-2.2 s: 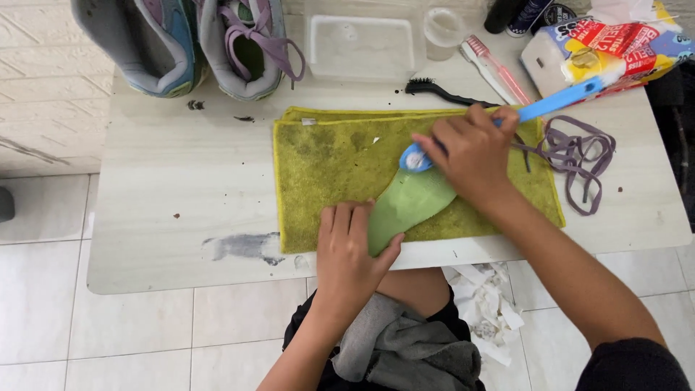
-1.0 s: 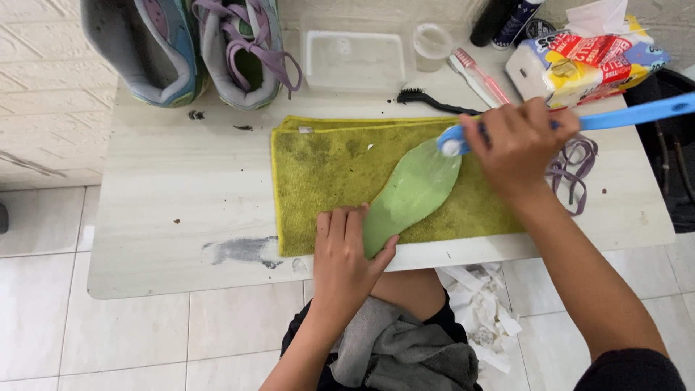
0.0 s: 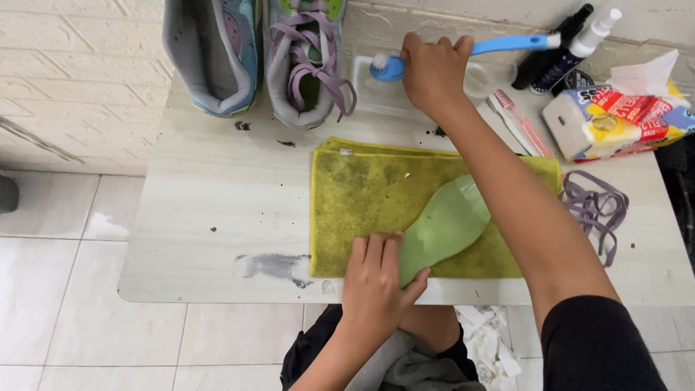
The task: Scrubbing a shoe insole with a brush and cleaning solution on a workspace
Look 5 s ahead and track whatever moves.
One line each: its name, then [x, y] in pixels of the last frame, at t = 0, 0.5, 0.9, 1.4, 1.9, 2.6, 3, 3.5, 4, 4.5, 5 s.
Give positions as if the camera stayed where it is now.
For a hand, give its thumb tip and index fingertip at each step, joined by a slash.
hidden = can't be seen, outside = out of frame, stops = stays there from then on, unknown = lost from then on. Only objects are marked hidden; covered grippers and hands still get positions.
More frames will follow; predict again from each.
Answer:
blue long-handled brush: [462, 52] [465, 35] [498, 34] [526, 145] [537, 184] [488, 205] [506, 225] [539, 207] [545, 186] [480, 214] [507, 180]
green shoe insole: [443, 228] [441, 227] [438, 230] [434, 243] [436, 234] [431, 231] [434, 234] [434, 228] [432, 226] [432, 231] [431, 233]
left hand: [426, 266]/[400, 240] [423, 267]/[399, 239] [402, 284]/[401, 247] [414, 291]/[382, 255] [414, 289]/[378, 259] [411, 289]/[373, 271] [409, 289]/[374, 273] stops
right hand: [416, 59]/[408, 64] [419, 53]/[410, 60] [445, 49]/[436, 57] [461, 140]/[480, 155] [473, 183]/[478, 189] [428, 214]/[435, 220] [440, 236]/[448, 243] [466, 205]/[476, 220] [467, 202]/[476, 211] [431, 225]/[425, 233] [436, 192]/[439, 202]

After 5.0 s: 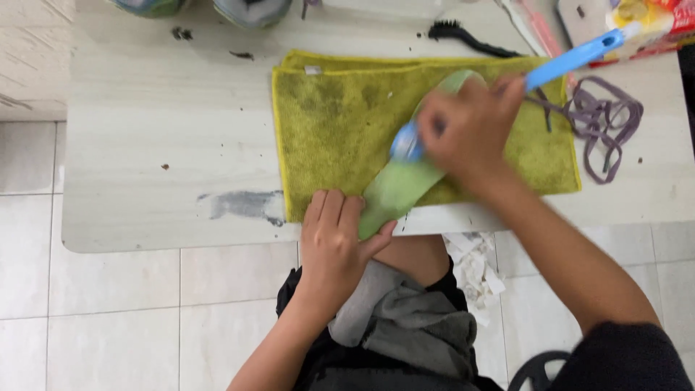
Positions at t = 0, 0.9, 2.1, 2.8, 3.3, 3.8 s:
blue long-handled brush: [508, 90] [580, 87] [558, 49] [611, 49] [646, 54] outside
green shoe insole: [418, 159] [424, 160] [425, 158] [428, 157] [426, 158] [432, 164]
left hand: [394, 218]/[359, 210] [393, 216]/[361, 210] [393, 218]/[362, 211] [394, 215]/[362, 212] [394, 217]/[363, 207] [399, 249]/[388, 227]
right hand: [425, 111]/[428, 123] [503, 94]/[496, 110] [472, 76]/[468, 89] [534, 51]/[531, 63] [572, 41]/[564, 66] outside

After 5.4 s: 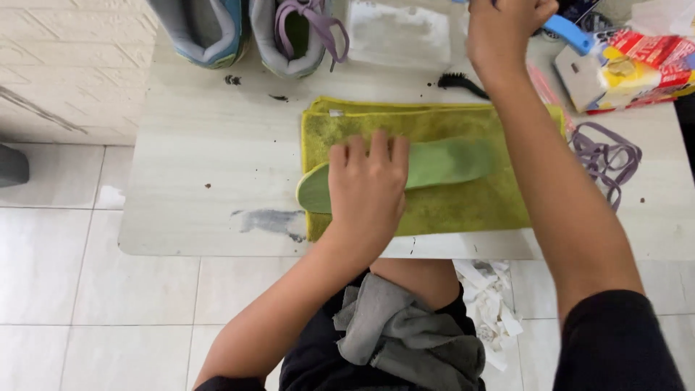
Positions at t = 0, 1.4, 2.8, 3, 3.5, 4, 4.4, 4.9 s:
blue long-handled brush: [523, 13] [518, 114] [518, 98] [495, 106] [516, 100] [484, 108] [521, 79] [466, 120]
green shoe insole: [400, 172] [403, 212] stops
left hand: [373, 182]/[392, 160] [408, 241]/[391, 197] [407, 239]/[389, 207] [406, 239]/[388, 210] stops
right hand: outside [458, 134]/[455, 145] [448, 120]/[444, 134] [446, 120]/[442, 136] [452, 116]/[447, 132] [435, 130]/[436, 150] [454, 101]/[451, 116] [422, 136]/[424, 150]

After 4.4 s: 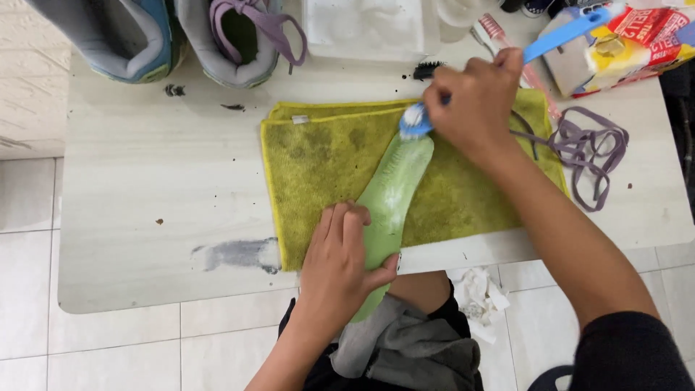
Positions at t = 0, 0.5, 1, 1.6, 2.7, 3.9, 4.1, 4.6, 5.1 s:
blue long-handled brush: [505, 65] [447, 116] [491, 80] [517, 77] [518, 71] [518, 72] [518, 70] [488, 89] [511, 83]
left hand: [390, 254]/[367, 229] [390, 255]/[367, 229] [391, 253]/[367, 229] [390, 254]/[370, 226] [389, 253]/[370, 228] [390, 256]/[386, 203] stops
right hand: [432, 93]/[429, 109] [399, 136]/[402, 151] [420, 100]/[417, 122] [448, 102]/[440, 120] [454, 88]/[450, 107] [452, 93]/[451, 115] [453, 93]/[451, 114] [429, 117]/[431, 136] [441, 111]/[438, 125]

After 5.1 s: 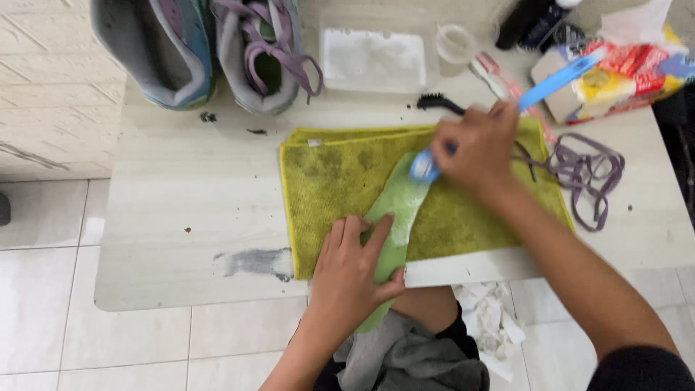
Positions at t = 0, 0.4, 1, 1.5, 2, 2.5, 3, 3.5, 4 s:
blue long-handled brush: [505, 112] [484, 118] [497, 105] [472, 119] [480, 100] [457, 126] [495, 110] [484, 133] [505, 118]
right hand: [442, 136]/[440, 149] [432, 136]/[431, 150] [437, 122]/[436, 132] [420, 136]/[421, 153] [418, 120]/[417, 132] [409, 146]/[410, 158] [436, 129]/[434, 141] [429, 150]/[430, 166] [443, 132]/[443, 147]

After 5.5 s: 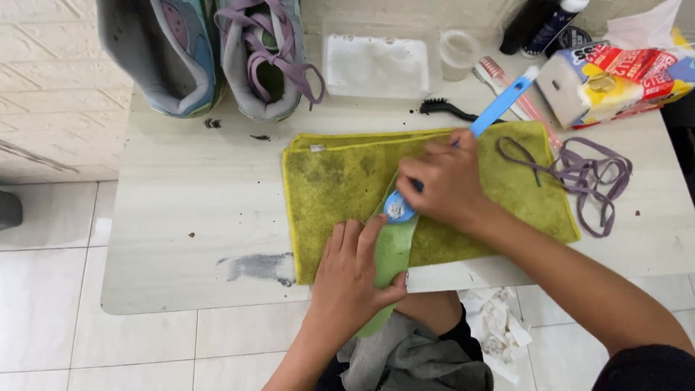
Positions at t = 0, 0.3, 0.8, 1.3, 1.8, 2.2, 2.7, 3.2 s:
blue long-handled brush: [459, 142] [460, 153] [481, 154] [486, 152] [472, 167] [482, 158] [443, 184] [431, 170]
left hand: [398, 276]/[381, 221] [398, 275]/[380, 224] [399, 275]/[380, 226] [399, 274]/[380, 225] [398, 274]/[379, 226] [397, 274]/[379, 229] [396, 273]/[376, 233] [395, 270]/[369, 233]
right hand: [414, 163]/[417, 177] [413, 172]/[415, 187] [431, 177]/[433, 189] [430, 169]/[431, 183] [418, 185]/[419, 196] [416, 182]/[415, 193] [395, 200]/[399, 210] [385, 188]/[388, 200]

